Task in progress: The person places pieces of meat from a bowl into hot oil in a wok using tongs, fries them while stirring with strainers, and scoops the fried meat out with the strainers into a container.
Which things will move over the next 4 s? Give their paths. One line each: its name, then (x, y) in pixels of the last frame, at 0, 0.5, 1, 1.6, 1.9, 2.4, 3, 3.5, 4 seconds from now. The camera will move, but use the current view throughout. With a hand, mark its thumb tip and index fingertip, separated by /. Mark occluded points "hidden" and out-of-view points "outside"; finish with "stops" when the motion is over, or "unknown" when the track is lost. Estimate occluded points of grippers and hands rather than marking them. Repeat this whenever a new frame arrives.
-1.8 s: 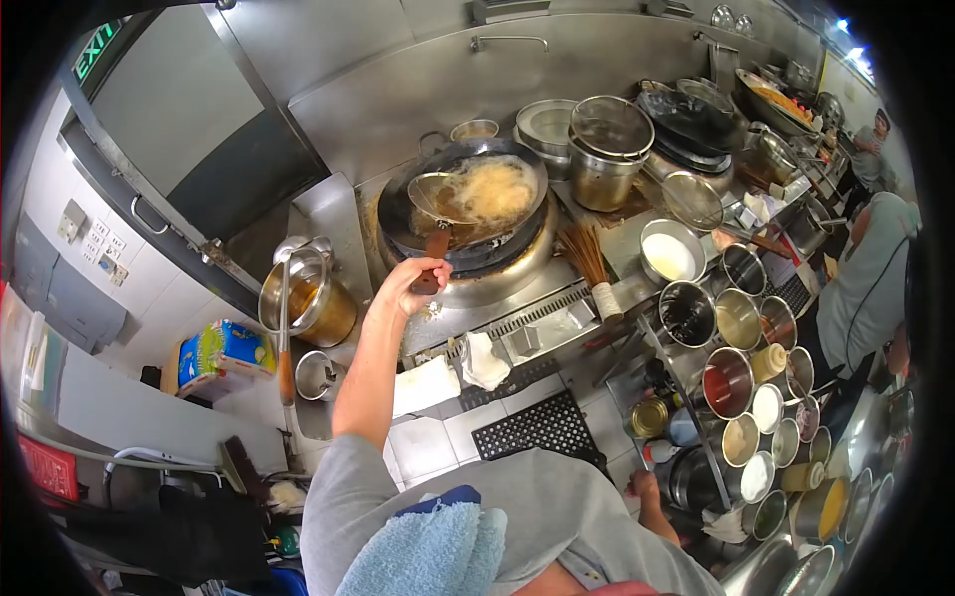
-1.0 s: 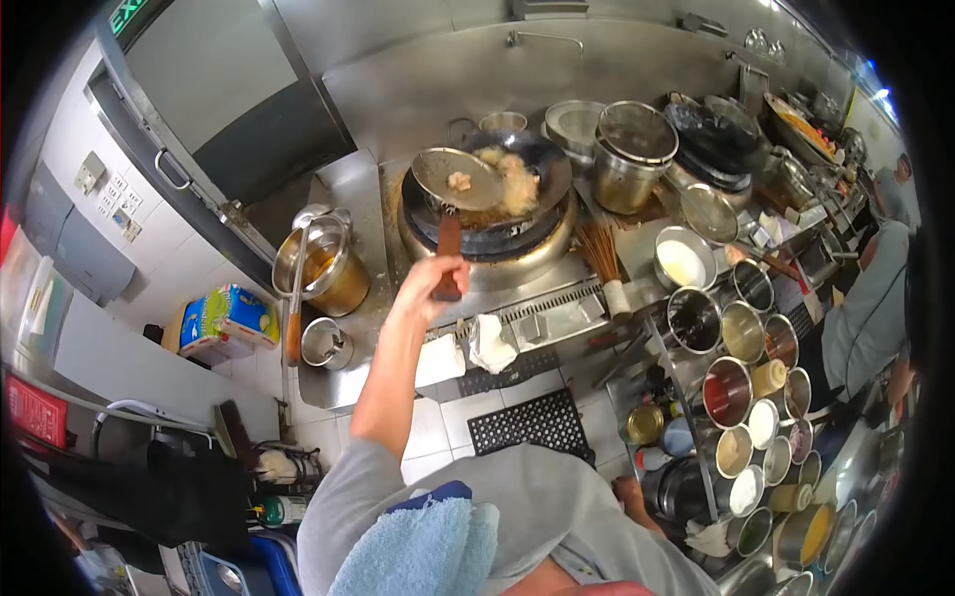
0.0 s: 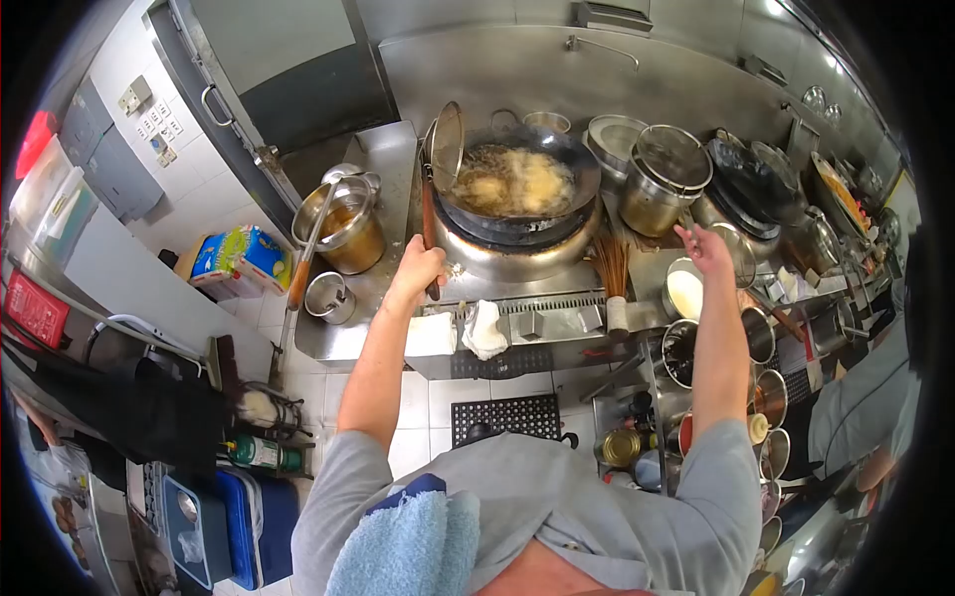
wooden-handled mesh skimmer: (446, 146) (477, 160) (477, 180) (476, 177) (462, 170) (458, 156) (482, 166) (477, 189) (469, 174)
metal-handled deep mesh strainer: (673, 156) (566, 145) (525, 141) (520, 163) (524, 154) (558, 134) (529, 146) (532, 178) (578, 147)
fried meat pieces: (519, 182) (497, 163) (495, 186) (506, 191) (514, 191) (511, 184) (521, 191) (534, 212) (531, 196)
left hand: (441, 255)/(435, 248) (478, 218)/(475, 220) (497, 221)/(492, 220) (482, 248)/(482, 253) (475, 250)/(476, 253) (471, 234)/(472, 236) (490, 231)/(493, 233) (477, 264)/(477, 267) (473, 243)/(473, 243)
right hand: (696, 220)/(689, 220) (600, 244)/(608, 217) (594, 247)/(586, 230) (634, 280)/(624, 246) (616, 251)/(609, 225) (623, 228)/(622, 203) (626, 236)/(620, 211) (664, 254)/(650, 227) (649, 216)/(643, 198)

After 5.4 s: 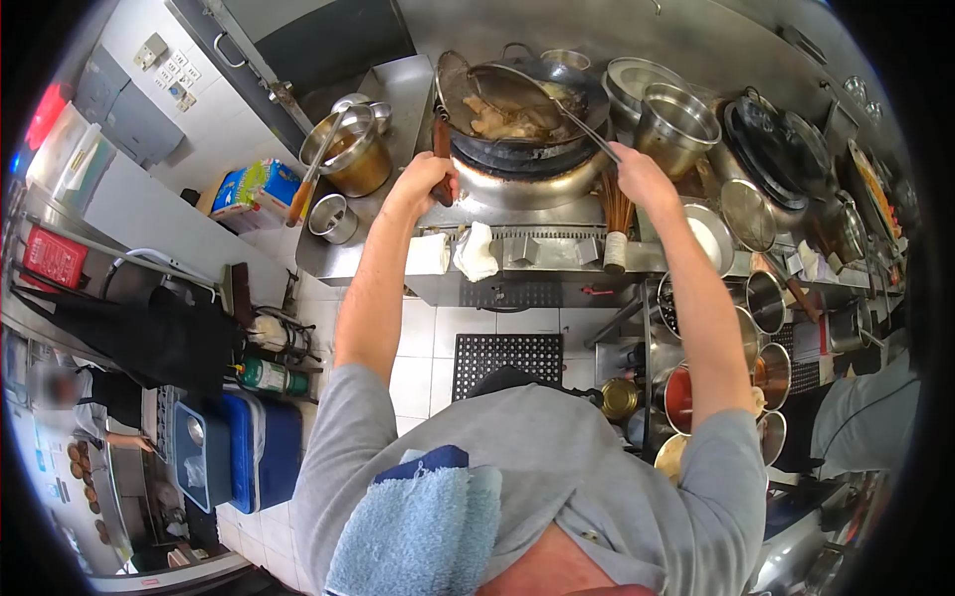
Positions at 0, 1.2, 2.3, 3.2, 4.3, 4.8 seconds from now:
wooden-handled mesh skimmer: (460, 92) (422, 75) (428, 56) (448, 59) (506, 78) (506, 83)
metal-handled deep mesh strainer: (510, 89) (487, 71) (509, 73) (466, 108) (507, 112) (533, 114)
left hand: (454, 168)/(449, 164) (408, 137)/(410, 135) (411, 171)/(403, 164) (370, 131)/(376, 124) (406, 154)/(415, 149) (411, 161)/(412, 158)
right hand: (622, 166)/(609, 143) (611, 134)/(592, 108) (608, 119)/(600, 116) (615, 132)/(586, 110) (674, 142)/(649, 123) (714, 163)/(688, 135)

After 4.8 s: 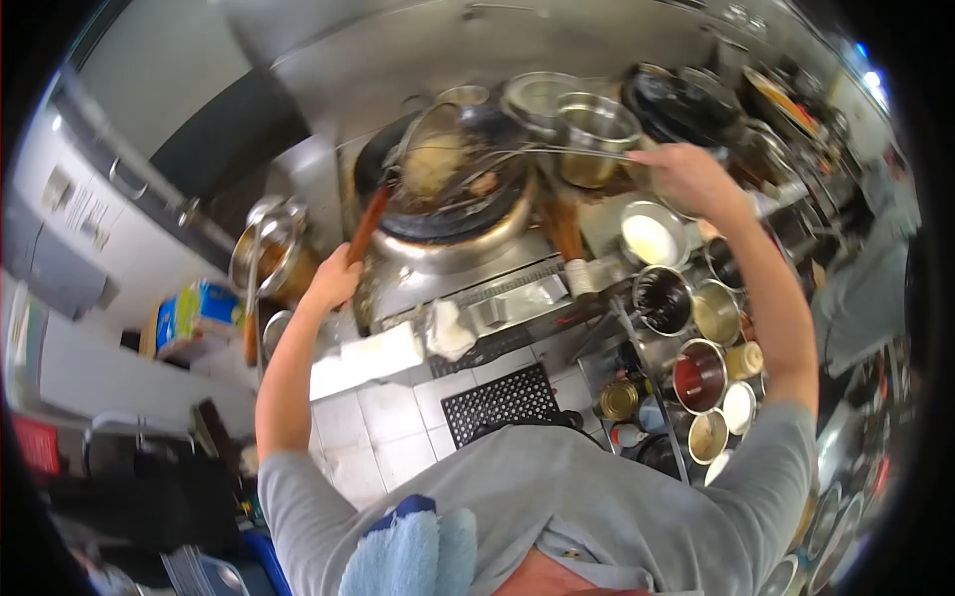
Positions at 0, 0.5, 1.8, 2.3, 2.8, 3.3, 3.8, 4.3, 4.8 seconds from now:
wooden-handled mesh skimmer: (430, 149) (389, 109) (438, 167) (437, 160) (441, 151) (451, 140) (383, 149) stops
metal-handled deep mesh strainer: (475, 179) (542, 96) (480, 101) (494, 128) (501, 133) (523, 140) (498, 111) (475, 120) (477, 115)
left hand: (357, 264)/(355, 259) (352, 225)/(352, 217) (412, 227)/(407, 228) (422, 226)/(414, 229) (432, 225)/(427, 231) (449, 251)/(443, 253) (395, 246)/(388, 241) (398, 219)/(397, 220) (389, 229)/(388, 228)
right hand: (668, 175)/(636, 155) (605, 219)/(600, 189) (538, 196)/(537, 185) (544, 220)/(540, 211) (585, 228)/(570, 198) (590, 226)/(582, 211) (582, 204)/(578, 184) (531, 185)/(526, 174) (556, 194)/(548, 181)

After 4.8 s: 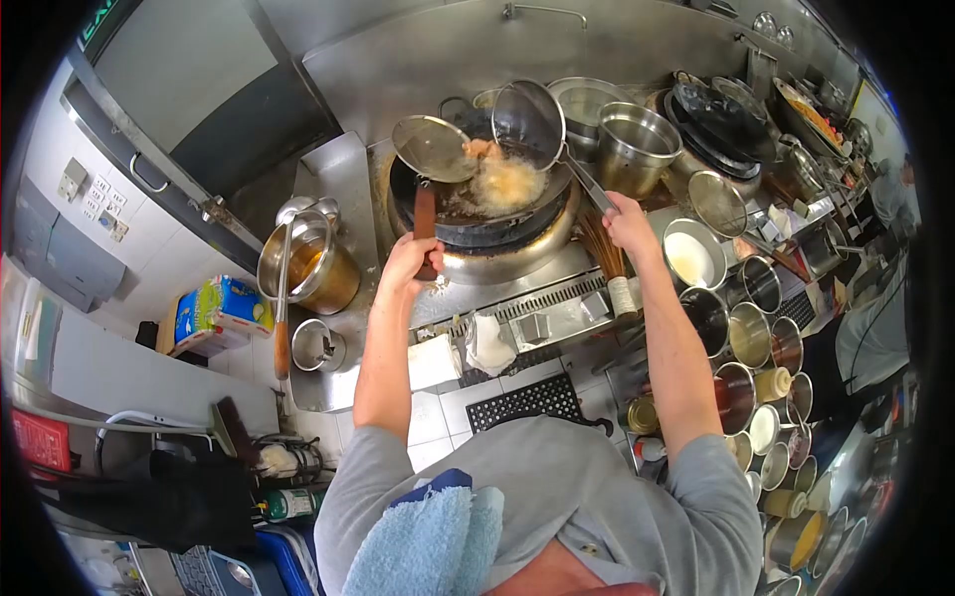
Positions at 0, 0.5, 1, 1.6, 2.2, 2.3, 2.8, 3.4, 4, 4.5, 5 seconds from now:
wooden-handled mesh skimmer: (434, 149) (445, 152) (441, 164) (445, 170) (490, 178) (487, 180) (482, 163) (535, 113) (641, 95) (639, 92) (629, 72)
metal-handled deep mesh strainer: (528, 125) (506, 121) (515, 106) (538, 136) (517, 129) (526, 132) (533, 106) (617, 78) (663, 104) (666, 107) (654, 120)
fried meat pieces: (504, 176) (504, 176) (504, 176) (504, 176) (507, 176) (508, 180) (491, 167) (524, 121) (632, 118) (626, 114) hidden
left hand: (435, 243)/(434, 241) (440, 241)/(439, 239) (421, 253)/(423, 251) (434, 273)/(431, 264) (442, 249)/(446, 252) (429, 258)/(435, 255) (447, 265)/(452, 266) (525, 232)/(523, 225) (630, 206)/(624, 194) (627, 206)/(624, 194) (636, 191)/(629, 180)
right hand: (607, 213)/(599, 198) (604, 198)/(598, 177) (632, 209)/(624, 182) (614, 226)/(611, 207) (612, 256)/(605, 218) (613, 270)/(610, 231) (610, 259)/(611, 226) (690, 212)/(690, 189) (723, 222)/(728, 201) (727, 225)/(727, 207) (730, 214)/(722, 198)

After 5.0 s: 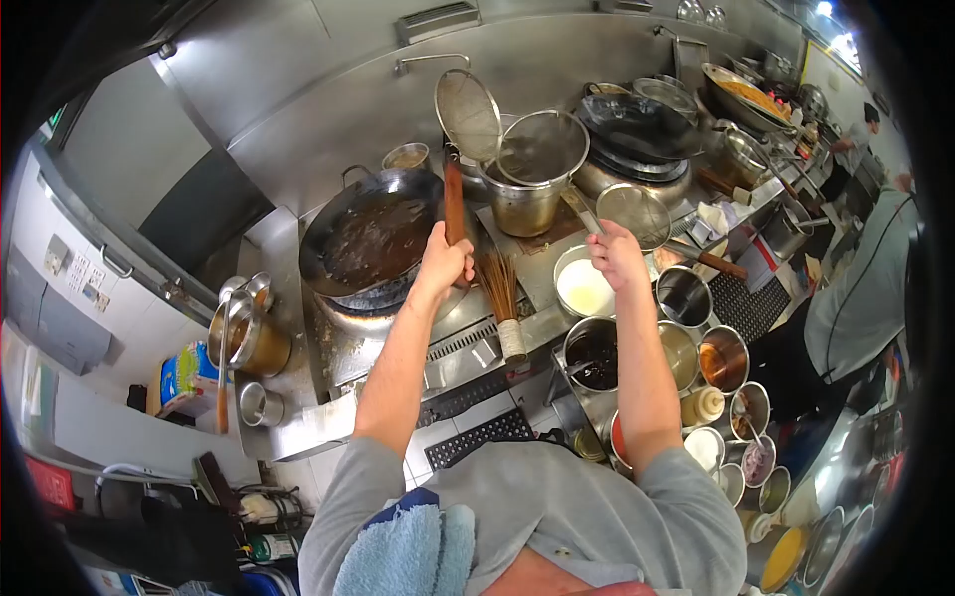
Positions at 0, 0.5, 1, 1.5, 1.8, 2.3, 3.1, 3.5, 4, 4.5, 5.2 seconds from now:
wooden-handled mesh skimmer: (467, 115) (465, 138) (285, 169) (284, 227) (272, 293) (307, 352) (319, 347) stops
metal-handled deep mesh strainer: (542, 148) (523, 154) stops
wooden-handled steel ladle: (225, 343) (225, 343) (225, 343) (225, 343) (225, 343) (225, 343) (295, 269) (435, 230) (425, 254) (447, 181) (549, 172)
crumpled white cloth: (389, 397) (389, 397) (389, 397) (389, 397) (389, 397) (385, 393) (378, 387) (354, 403) (345, 406) (352, 391) (381, 407)
left hand: (470, 243)/(462, 234) (442, 225)/(446, 224) (269, 244)/(270, 242) (280, 296)/(279, 292) (319, 429)/(310, 422) (338, 473)/(338, 471) (390, 400)/(368, 389) (338, 393)/(365, 386) (329, 398)/(351, 386) (332, 385)/(361, 369) (362, 400)/(397, 382)
right hand: (599, 237)/(596, 220) (656, 209)/(613, 210) (504, 375)/(496, 377) (449, 393)/(448, 386) (460, 413)/(456, 409) (237, 404)/(245, 404) (280, 322)/(286, 299) (431, 275)/(433, 260) (422, 250)/(419, 263) (446, 169)/(436, 183) (551, 224)/(564, 189)

